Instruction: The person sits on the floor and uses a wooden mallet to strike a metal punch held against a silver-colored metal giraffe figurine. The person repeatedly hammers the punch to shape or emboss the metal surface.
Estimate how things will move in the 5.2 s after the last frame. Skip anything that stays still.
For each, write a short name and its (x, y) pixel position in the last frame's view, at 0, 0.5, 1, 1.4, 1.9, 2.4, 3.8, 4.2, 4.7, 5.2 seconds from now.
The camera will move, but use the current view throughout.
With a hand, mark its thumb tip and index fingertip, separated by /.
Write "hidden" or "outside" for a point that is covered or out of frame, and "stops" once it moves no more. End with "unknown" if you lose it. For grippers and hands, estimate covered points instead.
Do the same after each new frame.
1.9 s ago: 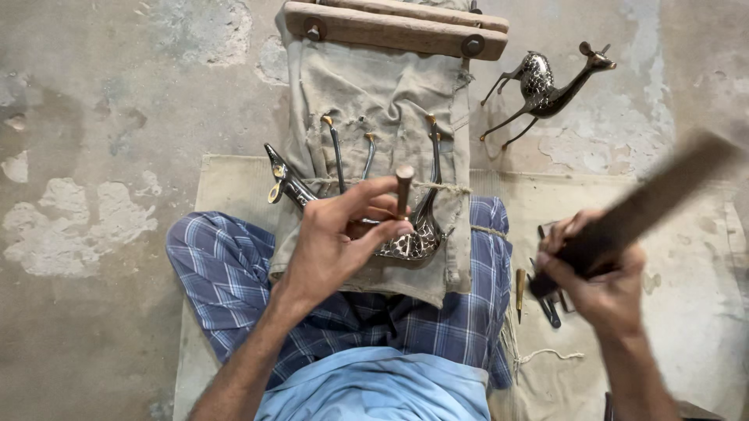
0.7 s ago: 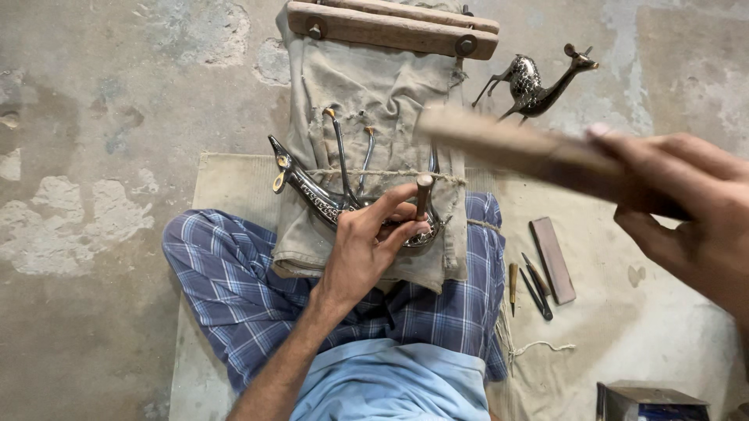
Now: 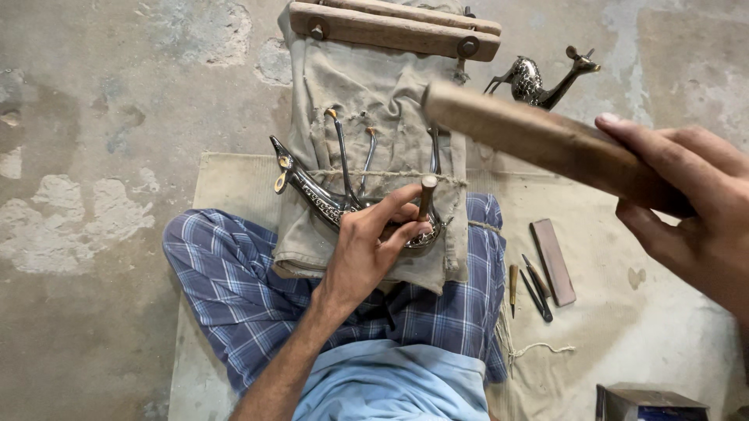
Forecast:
wooden stick mallet: (562, 150) (557, 149) (552, 141) (536, 171) (535, 171) (533, 169) (538, 169) (553, 152) (564, 126) (568, 135)
right hand: (625, 199)/(600, 124) (618, 195)/(591, 124) (608, 192)/(585, 123) (611, 193)/(571, 134) (609, 196)/(569, 135) (603, 189)/(572, 132) (607, 195)/(571, 135) (599, 195)/(587, 124) (592, 190)/(581, 123) (602, 199)/(582, 136)

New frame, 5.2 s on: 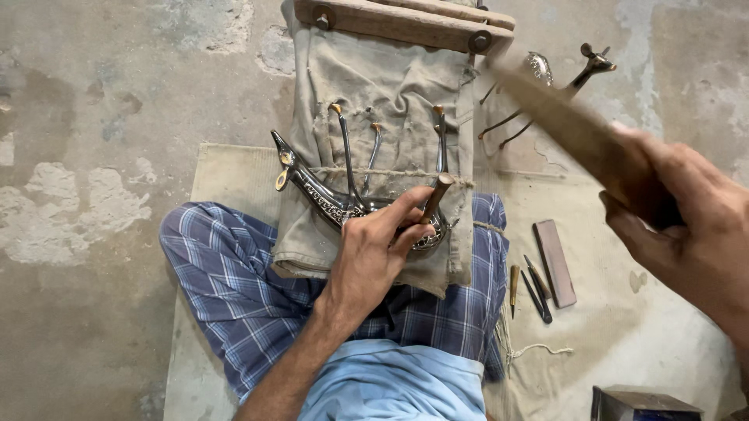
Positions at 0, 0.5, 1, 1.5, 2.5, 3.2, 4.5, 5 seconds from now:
wooden stick mallet: (583, 140) (580, 152) (573, 152) (569, 157) (582, 160) (550, 195) (544, 192) (575, 182)
right hand: (614, 208)/(598, 142) (614, 211)/(606, 135) (605, 215)/(588, 148) (606, 210)/(590, 141) (606, 224)/(598, 155) (606, 228)/(588, 166) (598, 237)/(582, 181) (639, 228)/(631, 158)

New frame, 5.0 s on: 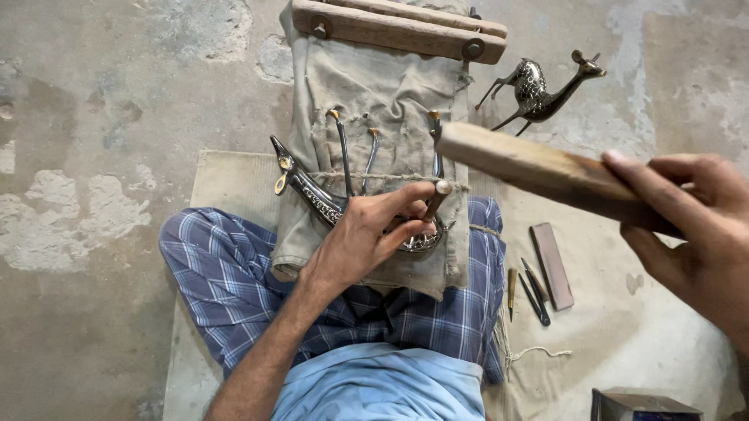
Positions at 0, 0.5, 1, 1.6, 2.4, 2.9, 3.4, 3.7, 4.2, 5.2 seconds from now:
wooden stick mallet: (564, 180) (550, 184) (583, 170) (578, 176) (562, 190) (572, 186) (567, 182) (610, 148) (612, 137) (583, 175)
right hand: (627, 224)/(616, 155) (619, 217)/(590, 152) (635, 218)/(632, 145) (627, 210)/(614, 140) (629, 211)/(606, 153) (624, 210)/(609, 152) (624, 206)/(606, 150) (620, 213)/(611, 146) (605, 208)/(615, 143) (619, 216)/(615, 161)

